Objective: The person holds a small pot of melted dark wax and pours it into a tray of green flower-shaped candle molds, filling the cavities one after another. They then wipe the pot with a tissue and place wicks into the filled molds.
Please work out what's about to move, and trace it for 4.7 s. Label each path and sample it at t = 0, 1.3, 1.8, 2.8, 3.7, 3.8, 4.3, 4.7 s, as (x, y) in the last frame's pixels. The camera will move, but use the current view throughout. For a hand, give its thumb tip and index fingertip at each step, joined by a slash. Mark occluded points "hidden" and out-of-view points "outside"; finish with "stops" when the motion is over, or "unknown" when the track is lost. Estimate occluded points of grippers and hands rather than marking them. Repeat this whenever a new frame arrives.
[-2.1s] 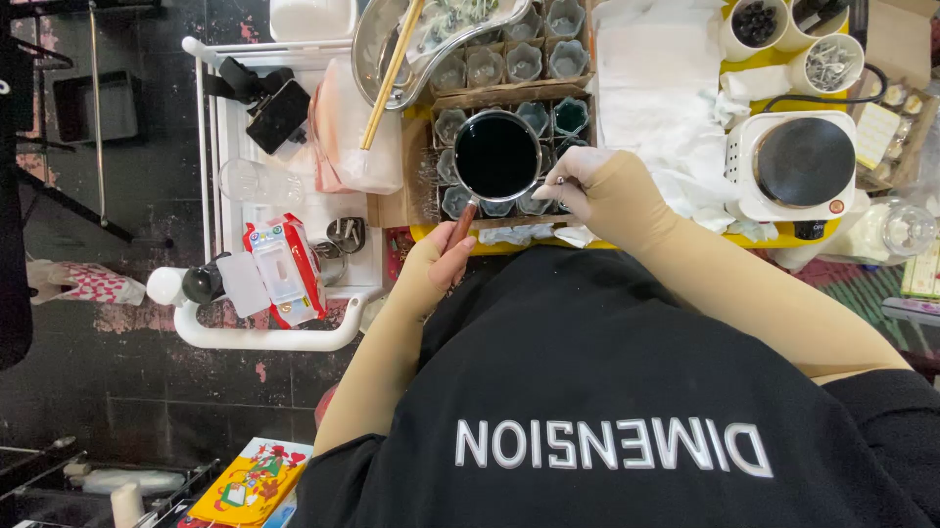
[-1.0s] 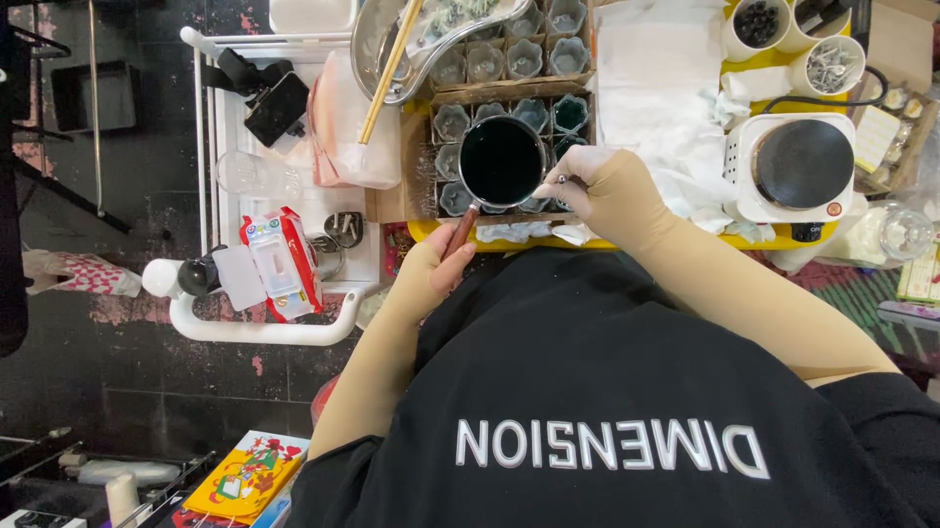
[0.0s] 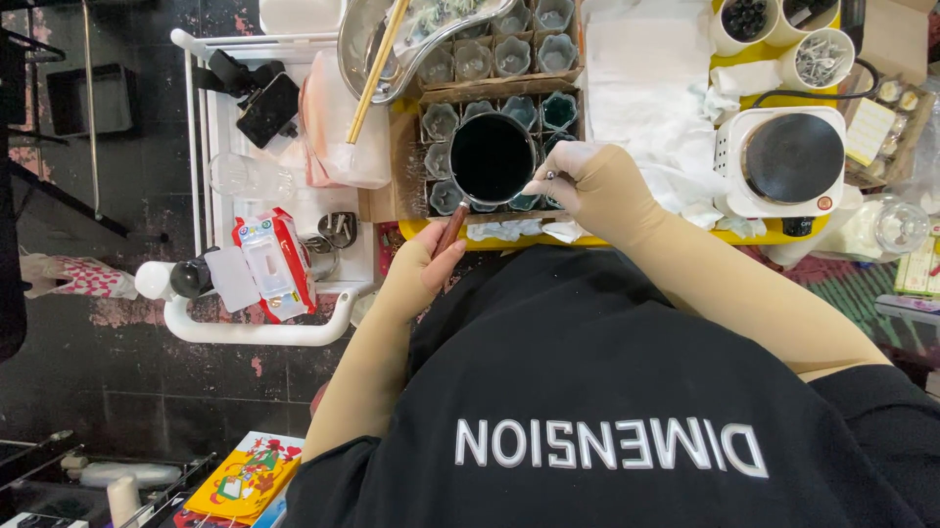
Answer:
small steel pot with wooden handle: (492, 158) (491, 159) (490, 159) (476, 148) (488, 135) (488, 135) (486, 143) (471, 139)
thin metal stirring rod: (552, 175) (552, 176) (552, 177) (598, 150) (572, 117) (573, 108) (572, 99) (572, 97)
left hand: (463, 244)/(464, 236) (463, 247)/(464, 241) (463, 247)/(465, 235) (447, 225)/(452, 240) (491, 214)/(500, 224) (492, 212)/(501, 223) (493, 217)/(507, 206) (482, 218)/(491, 217)
right hand: (526, 192)/(549, 181) (527, 195)/(549, 187) (526, 194)/(550, 184) (567, 164)/(578, 162) (553, 134)/(568, 122) (552, 127)/(566, 118) (565, 116)/(550, 107) (563, 112)/(551, 107)

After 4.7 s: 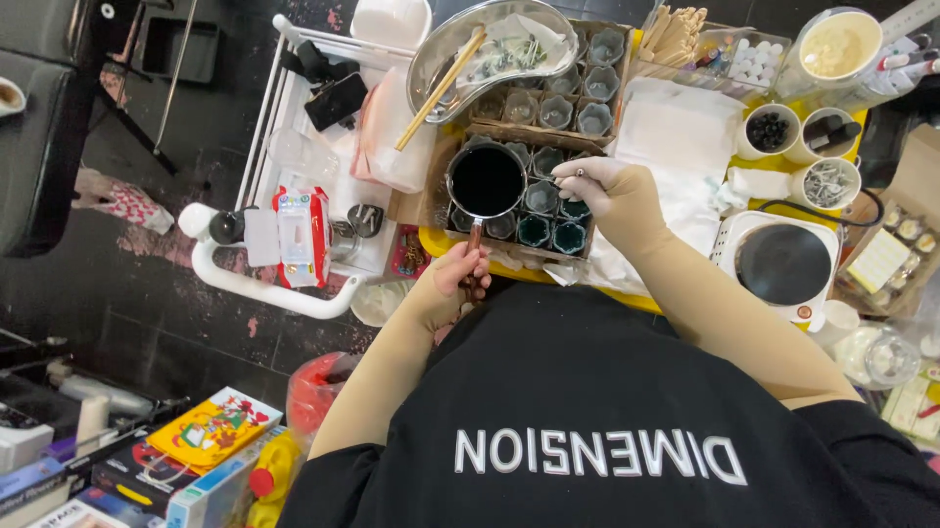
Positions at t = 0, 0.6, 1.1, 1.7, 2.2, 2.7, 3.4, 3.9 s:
thin metal stirring rod: (580, 172) (575, 177) (562, 178) (545, 181) stops
left hand: (476, 252)/(485, 254) (467, 239)/(476, 254) (467, 234)/(471, 253) (469, 237)/(470, 254) (474, 239)/(472, 256) stops
right hand: (569, 182)/(560, 174) (561, 185)/(553, 176) (552, 187)/(549, 182) (535, 188)/(533, 183) (529, 194)/(524, 186) stops

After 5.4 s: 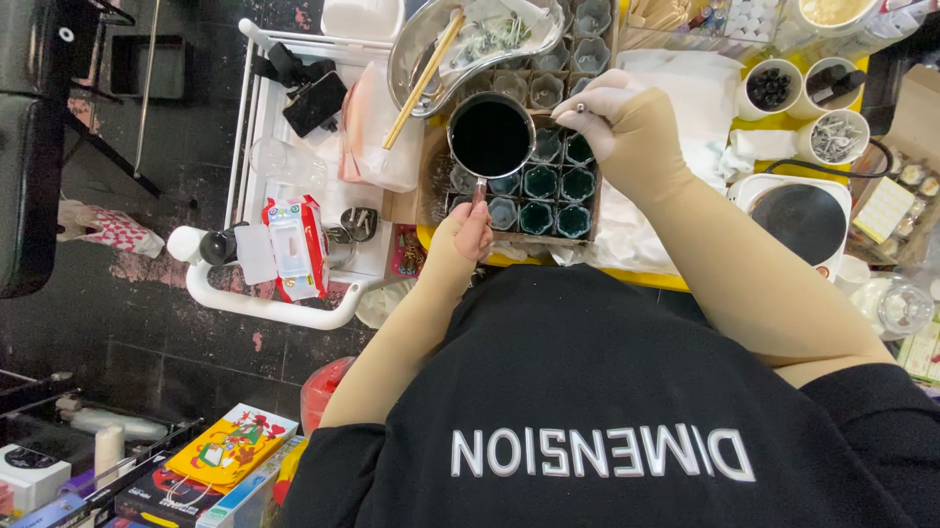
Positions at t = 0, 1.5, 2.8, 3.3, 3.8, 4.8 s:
small steel pot with wooden handle: (491, 136) (504, 120) (505, 118) (492, 128) (455, 154) (453, 162)
thin metal stirring rod: (580, 109) (559, 116) (560, 115) (583, 97) (523, 146) (499, 162)
left hand: (483, 204)/(487, 222) (501, 194)/(498, 207) (501, 193)/(499, 205) (485, 196)/(486, 210) (450, 223)/(454, 239) (451, 232)/(457, 241)
right hand: (567, 120)/(562, 111) (548, 125)/(544, 116) (551, 125)/(547, 116) (569, 107)/(566, 98) (511, 158)/(508, 149) (490, 174)/(486, 165)

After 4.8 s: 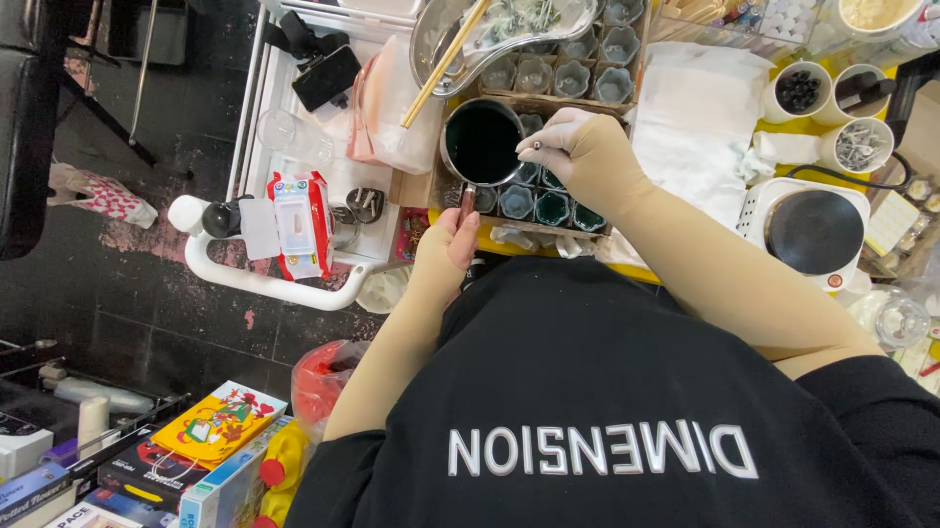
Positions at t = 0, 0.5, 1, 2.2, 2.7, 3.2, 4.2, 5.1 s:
small steel pot with wooden handle: (483, 142) (487, 142) (487, 140) (482, 142) (476, 142) (477, 160) (482, 179) (484, 182)
thin metal stirring rod: (538, 145) (535, 147) (533, 148) (548, 135) (546, 147) (543, 190) (534, 197) (535, 196)
left hand: (475, 215)/(480, 225) (479, 217)/(477, 230) (478, 216)/(475, 225) (471, 213)/(475, 224) (465, 213)/(472, 225) (465, 231)/(469, 241) (465, 251)/(471, 257) (467, 256)/(469, 263)
right hand: (526, 157)/(523, 147) (523, 159)/(520, 149) (524, 160)/(519, 148) (536, 145)/(532, 135) (536, 157)/(530, 147) (528, 202)/(528, 194) (523, 209)/(519, 200) (525, 207)/(519, 200)

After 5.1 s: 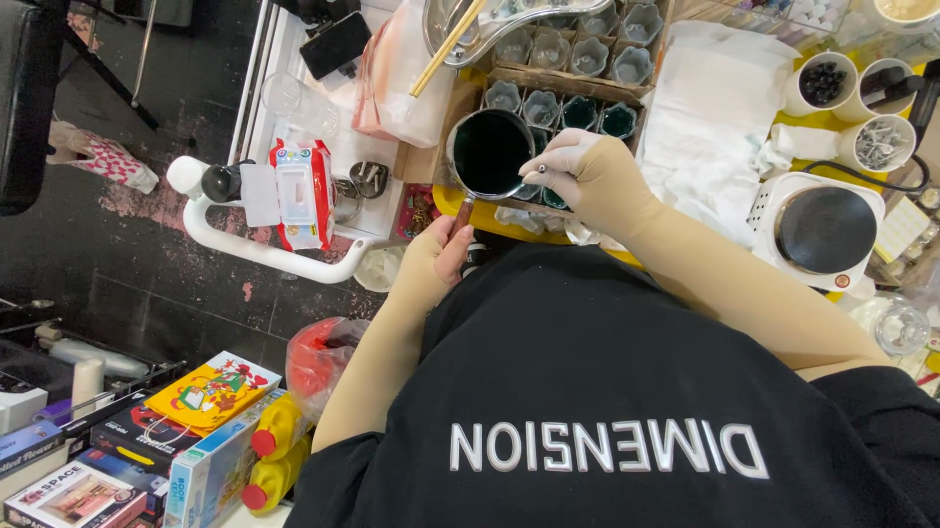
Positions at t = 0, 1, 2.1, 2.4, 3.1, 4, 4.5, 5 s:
thin metal stirring rod: (542, 169) (547, 167) (559, 151) (583, 134) (565, 152) (569, 150) (571, 149) (593, 136)
right hand: (532, 180)/(526, 172) (533, 181)/(528, 171) (544, 163)/(543, 153) (561, 148)/(558, 141) (548, 164)/(547, 155) (554, 161)/(552, 154) (556, 160)/(553, 153) (571, 146)/(569, 141)

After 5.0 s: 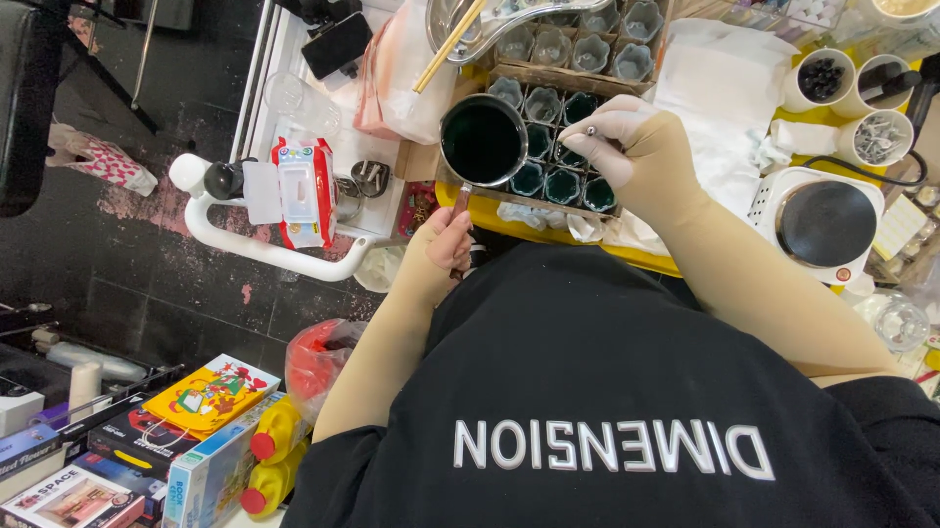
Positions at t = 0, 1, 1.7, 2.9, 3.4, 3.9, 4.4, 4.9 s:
small steel pot with wooden handle: (483, 141) (487, 115) (484, 114) (486, 89) (490, 82) (493, 78) stops
thin metal stirring rod: (592, 132) (597, 115) (604, 108) (555, 66) stops
left hand: (464, 215)/(466, 226) (477, 193)/(481, 201) (475, 187)/(477, 199) (488, 164)/(492, 176) (494, 162)/(499, 173) stops
right hand: (570, 142)/(568, 138) (579, 122)/(575, 117) (585, 114)/(581, 108) (543, 76)/(540, 70) stops

